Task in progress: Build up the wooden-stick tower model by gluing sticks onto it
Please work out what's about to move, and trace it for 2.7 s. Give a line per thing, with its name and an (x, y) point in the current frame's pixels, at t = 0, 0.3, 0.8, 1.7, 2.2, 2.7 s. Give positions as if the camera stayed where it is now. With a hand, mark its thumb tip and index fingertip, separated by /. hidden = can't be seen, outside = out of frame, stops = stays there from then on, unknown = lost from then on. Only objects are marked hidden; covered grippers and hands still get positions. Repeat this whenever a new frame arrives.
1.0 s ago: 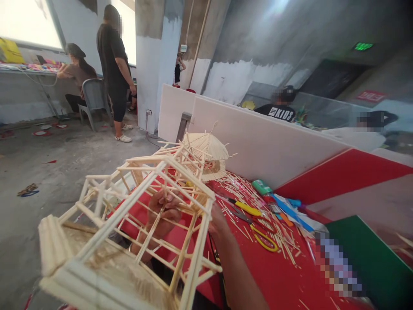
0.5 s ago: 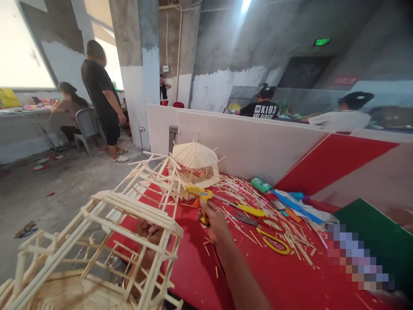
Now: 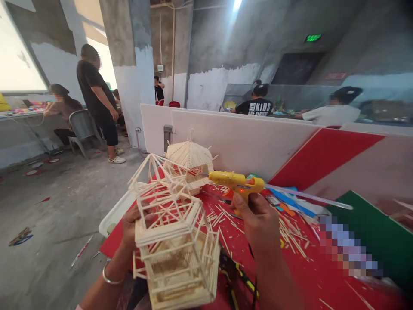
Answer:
open-frame wooden stick tower: (173, 234) (169, 226) (170, 221) (174, 222) stops
yellow hot glue gun: (239, 184) (219, 189) (211, 190) (212, 194) (214, 201) (216, 200)
left hand: (154, 213)/(151, 215) (159, 222)/(154, 232) (157, 220)/(150, 232) (162, 223)/(161, 230) (157, 228)/(162, 228) (149, 239)/(155, 228)
right hand: (233, 194)/(232, 199) (218, 198)/(218, 198) (211, 197)/(213, 199) (212, 200)/(212, 201) (213, 208)/(215, 209) (214, 207)/(216, 209)

